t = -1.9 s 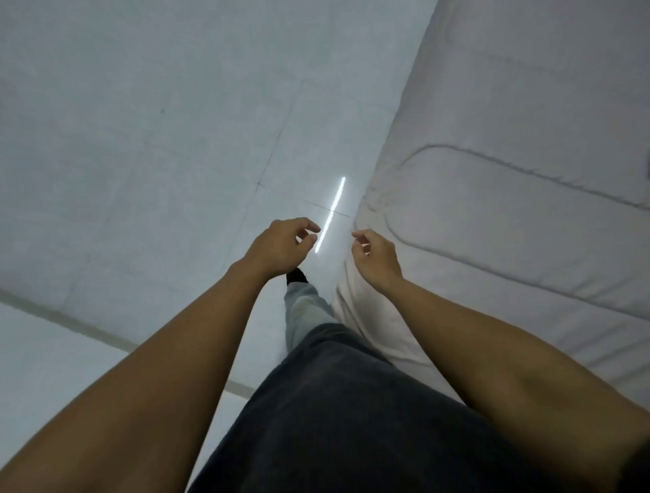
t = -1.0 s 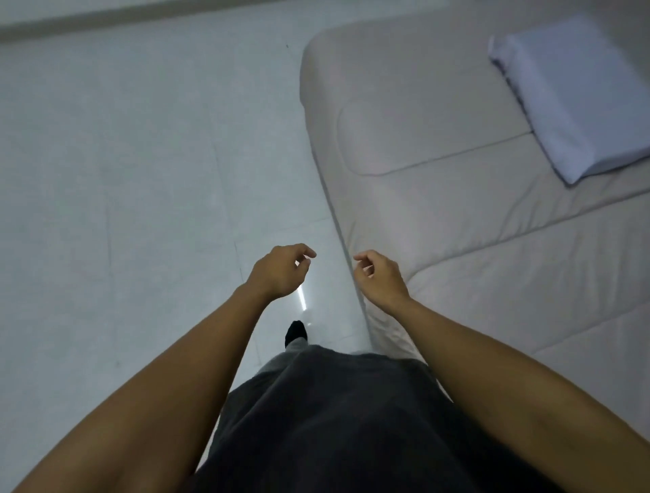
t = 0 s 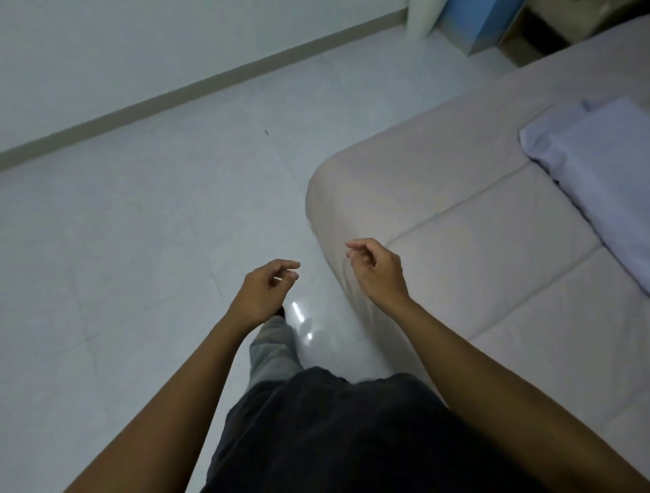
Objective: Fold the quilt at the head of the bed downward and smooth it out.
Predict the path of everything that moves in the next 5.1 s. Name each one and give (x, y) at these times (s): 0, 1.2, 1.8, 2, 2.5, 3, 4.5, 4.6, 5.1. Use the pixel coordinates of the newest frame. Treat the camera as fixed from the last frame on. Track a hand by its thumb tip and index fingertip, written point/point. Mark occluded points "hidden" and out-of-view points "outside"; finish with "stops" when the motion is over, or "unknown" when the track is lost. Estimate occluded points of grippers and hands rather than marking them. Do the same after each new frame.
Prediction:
beige quilt: (508, 254) (508, 254) (420, 181) (424, 182) (421, 185) (443, 184) outside stops
left hand: (294, 273)/(301, 265) (344, 146)/(349, 147) (342, 146)/(339, 146) (341, 150)/(344, 139) (350, 165)/(363, 155) (338, 159)/(351, 156) outside outside outside
right hand: (355, 253)/(348, 246) (361, 193)/(363, 192) (360, 203)/(356, 200) (354, 204)/(356, 203) (356, 200)/(376, 205) (337, 213)/(361, 205) (424, 21)/(438, 21) (443, 13)/(455, 16) outside

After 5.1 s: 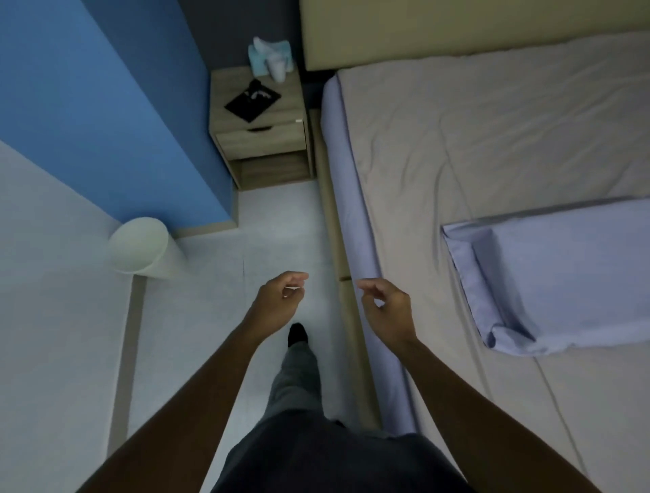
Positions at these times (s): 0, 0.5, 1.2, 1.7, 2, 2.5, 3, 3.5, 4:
beige quilt: (518, 183) (518, 183) (518, 183) (518, 183) (427, 152) (418, 146) (417, 152) (416, 164) (417, 167)
left hand: (301, 289)/(308, 277) (288, 138)/(296, 134) (314, 54)/(319, 54) (339, 80)/(339, 81) (345, 76)/(340, 77) (328, 76)/(329, 74) (339, 67)/(343, 69) (349, 94)/(355, 88) (347, 94)/(347, 80)
right hand: (370, 295)/(361, 285) (343, 164)/(337, 157) (344, 92)/(338, 85) (346, 113)/(352, 108) (350, 126)/(358, 119) (338, 109)/(348, 106) (347, 127)/(346, 128) (345, 117)/(358, 114) (351, 131)/(359, 123)

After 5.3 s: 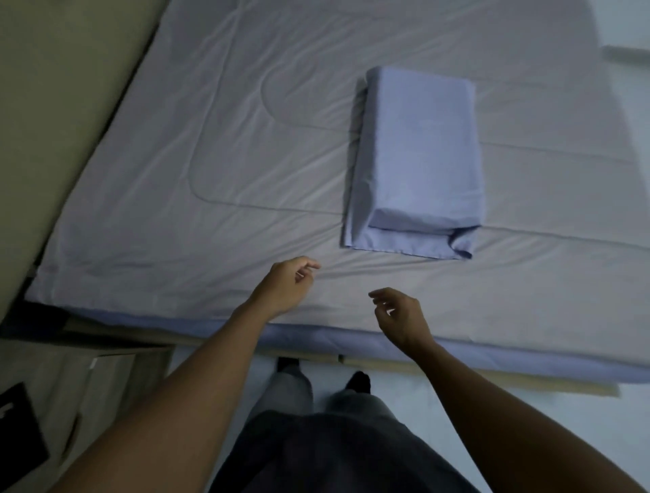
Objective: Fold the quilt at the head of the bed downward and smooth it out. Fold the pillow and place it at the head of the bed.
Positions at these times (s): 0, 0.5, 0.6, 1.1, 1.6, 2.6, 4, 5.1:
lavender pillow: (418, 158) (418, 158) (418, 158) (418, 158) (420, 155) (420, 208) (411, 215) (416, 212)
left hand: (308, 273)/(319, 269) (371, 242)/(381, 241) (378, 239)/(388, 237) (402, 204)/(392, 191) (396, 197)/(361, 182) (383, 274)/(350, 253) (391, 153)/(376, 138) (392, 223)/(387, 202)
right hand: (383, 308)/(371, 298) (429, 281)/(420, 269) (436, 274)/(427, 263) (471, 220)/(475, 208) (469, 206)/(469, 216) (472, 284)/(477, 290) (459, 186)/(473, 176) (443, 233)/(448, 214)

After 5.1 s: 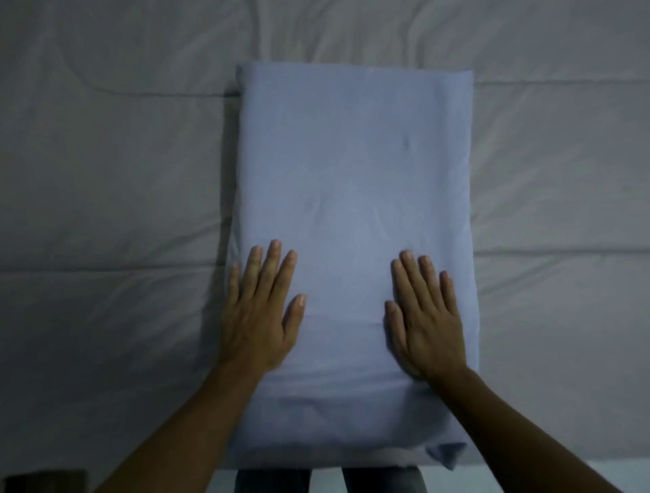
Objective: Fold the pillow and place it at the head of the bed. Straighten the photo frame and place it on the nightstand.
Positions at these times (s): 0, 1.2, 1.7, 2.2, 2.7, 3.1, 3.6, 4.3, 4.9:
lavender pillow: (352, 249) (338, 321) outside outside outside outside outside outside outside
left hand: (298, 297)/(286, 255) (242, 345)/(247, 323) outside unknown
right hand: (395, 303)/(403, 263) (428, 306)/(429, 297) outside outside outside outside outside outside outside

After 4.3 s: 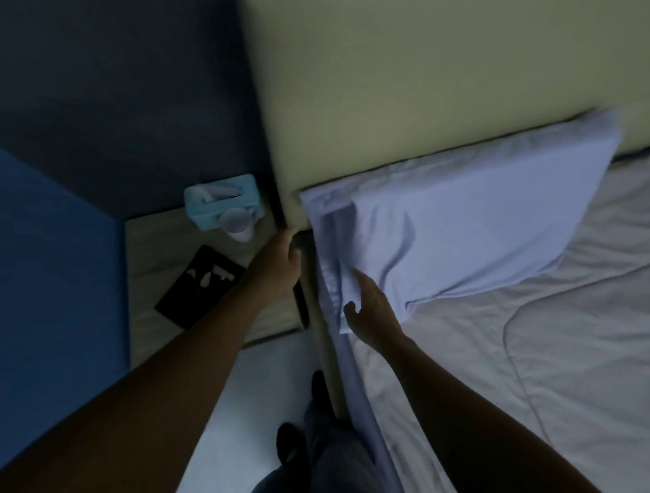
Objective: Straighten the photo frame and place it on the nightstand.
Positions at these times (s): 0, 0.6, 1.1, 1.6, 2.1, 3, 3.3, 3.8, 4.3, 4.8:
black-backed photo frame: (201, 287) (201, 287) (196, 297) (217, 297) (230, 323) (217, 319) (213, 317) (223, 327) (215, 323) (208, 311)
left hand: (298, 246)/(295, 224) (176, 352)/(175, 338) (200, 336)/(183, 327) (207, 336)/(186, 323) (232, 343)/(216, 346) (202, 339)/(187, 336) (198, 339)/(189, 335) (202, 337)/(202, 335) (205, 337)/(200, 338) (179, 349)/(183, 341)
right hand: (351, 304)/(356, 271) (228, 328)/(217, 289) (236, 295)/(240, 266) (251, 284)/(254, 274) (271, 320)/(274, 308) (248, 305)/(238, 299) (245, 310)/(232, 304) (250, 319)/(239, 302) (252, 342)/(232, 314) (250, 316)/(233, 309)

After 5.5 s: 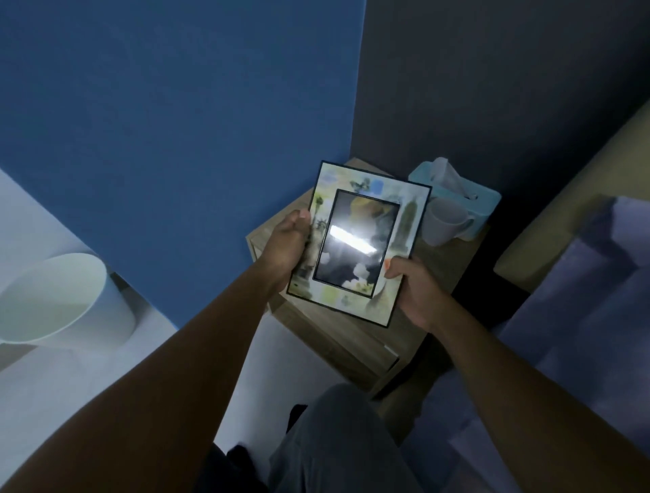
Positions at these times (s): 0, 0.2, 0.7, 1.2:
black-backed photo frame: (357, 242) (360, 236) (370, 205) (368, 204)
left hand: (304, 210)/(317, 220) (308, 211)/(315, 227) (327, 186)/(332, 183) (324, 193)/(326, 188)
right hand: (383, 277)/(386, 269) (371, 263)/(381, 263) (386, 221)/(389, 219) (379, 224)/(384, 219)

